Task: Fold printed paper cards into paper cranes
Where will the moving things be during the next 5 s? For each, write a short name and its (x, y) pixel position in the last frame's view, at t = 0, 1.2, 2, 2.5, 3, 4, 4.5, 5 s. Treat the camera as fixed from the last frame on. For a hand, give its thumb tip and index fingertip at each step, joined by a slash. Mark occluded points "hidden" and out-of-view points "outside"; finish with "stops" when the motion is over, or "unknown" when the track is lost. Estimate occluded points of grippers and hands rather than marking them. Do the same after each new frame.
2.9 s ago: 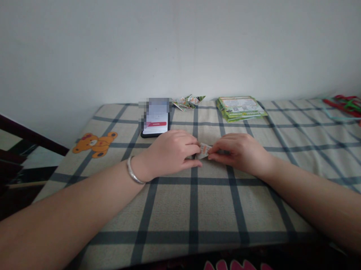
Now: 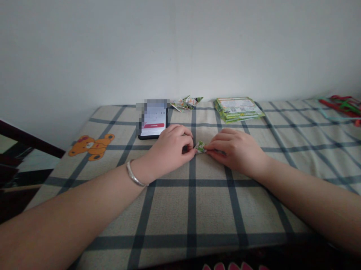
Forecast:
left hand: (195, 149)/(190, 151) (195, 153)/(198, 153) (194, 152)/(198, 152) (193, 154)/(197, 152) (193, 155)/(196, 154) (191, 154)/(194, 152) (192, 153)/(199, 148) (193, 151)/(199, 147)
right hand: (209, 152)/(205, 151) (210, 152)/(208, 154) (210, 151)/(205, 153) (209, 153)/(205, 153) (211, 153)/(210, 154) (218, 152)/(216, 154) (217, 149)/(214, 149) (209, 150)/(206, 147)

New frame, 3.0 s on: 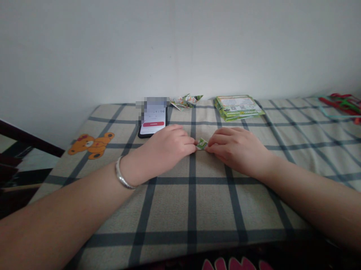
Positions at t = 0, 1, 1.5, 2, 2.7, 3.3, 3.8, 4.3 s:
left hand: (193, 152)/(196, 151) (191, 151)/(194, 149) (192, 150)/(199, 146) (193, 149)/(199, 144) (197, 146)/(197, 144) (197, 143)/(198, 140) (195, 140)/(198, 137) (200, 138)/(201, 137)
right hand: (211, 150)/(210, 152) (218, 149)/(216, 152) (217, 147)/(214, 147) (210, 147)/(206, 145) stops

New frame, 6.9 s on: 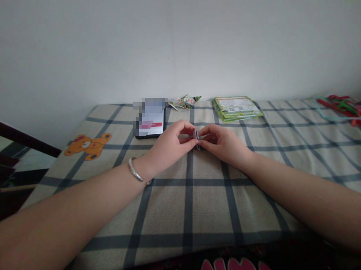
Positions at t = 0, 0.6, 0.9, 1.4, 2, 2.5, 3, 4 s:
partly folded green and white printed paper: (197, 139) (197, 138) (196, 139) (196, 141) (195, 147) stops
left hand: (198, 141)/(196, 133) (197, 140)/(198, 133) (195, 140)/(198, 132) (192, 142)/(200, 136) (190, 147)/(198, 147) (190, 147)/(197, 148) (190, 147)/(195, 147) (193, 146)/(196, 140)
right hand: (198, 143)/(197, 139) (199, 143)/(197, 137) (199, 141)/(197, 137) (200, 141)/(198, 140) (203, 144)/(197, 147) (202, 145)/(196, 148) (195, 150)/(200, 146) (194, 153)/(199, 140)

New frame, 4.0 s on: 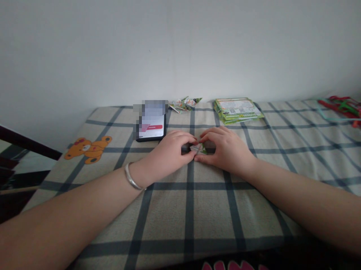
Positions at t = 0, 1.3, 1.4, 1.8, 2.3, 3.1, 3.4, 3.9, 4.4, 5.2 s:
left hand: (195, 151)/(198, 145) (200, 150)/(196, 152) (199, 150)/(194, 154) (198, 150)/(192, 152) (192, 149)/(189, 151) (193, 149)/(194, 150) (192, 150)/(193, 152) (188, 148)/(191, 149) (194, 147)/(196, 148) (190, 145)/(194, 145)
right hand: (196, 158)/(200, 144) (199, 150)/(205, 155) (198, 151)/(205, 155) (200, 150)/(204, 153) (201, 149)/(201, 149) (201, 150)/(201, 151) (201, 150)/(200, 152) (205, 149)/(202, 150) (202, 149)/(200, 150) (205, 148)/(204, 147)

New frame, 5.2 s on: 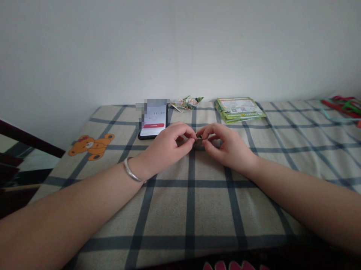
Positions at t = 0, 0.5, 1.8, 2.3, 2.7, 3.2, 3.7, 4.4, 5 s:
partly folded green and white printed paper: (199, 140) (198, 139) (199, 138) (198, 140) (198, 146) (197, 148) (199, 149) (204, 148) (202, 147)
left hand: (192, 140)/(195, 141) (189, 137)/(194, 134) (194, 143)/(196, 136) (192, 142)/(195, 137) (194, 143)/(198, 144) (191, 146)/(194, 147) (192, 148)/(194, 149) (195, 148)/(195, 151) (190, 147)/(193, 146)
right hand: (206, 144)/(205, 143) (207, 139)/(208, 138) (207, 143)/(201, 140) (203, 143)/(203, 142) (202, 146)/(202, 146) (201, 148)/(200, 149) (204, 147)/(203, 150) (211, 147)/(210, 148) (212, 149)/(211, 148)

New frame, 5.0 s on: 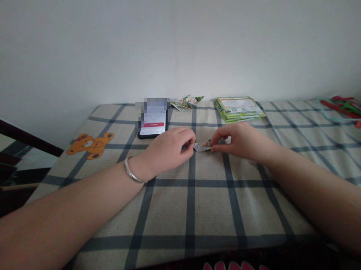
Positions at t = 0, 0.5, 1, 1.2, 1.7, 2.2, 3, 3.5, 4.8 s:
left hand: (191, 146)/(194, 146) (196, 149)/(195, 145) (197, 147)/(189, 148) (197, 148)/(187, 149) (197, 148)/(186, 147) (195, 148)/(187, 145) (193, 153)/(199, 155) (190, 155)/(195, 155) (181, 153)/(181, 155)
right hand: (213, 148)/(212, 147) (204, 151)/(207, 151) (203, 147)/(209, 149) (203, 145)/(210, 149) (202, 147)/(212, 147) (203, 147)/(212, 147) (210, 146)/(208, 147) (210, 152)/(200, 156) (223, 148)/(223, 154)

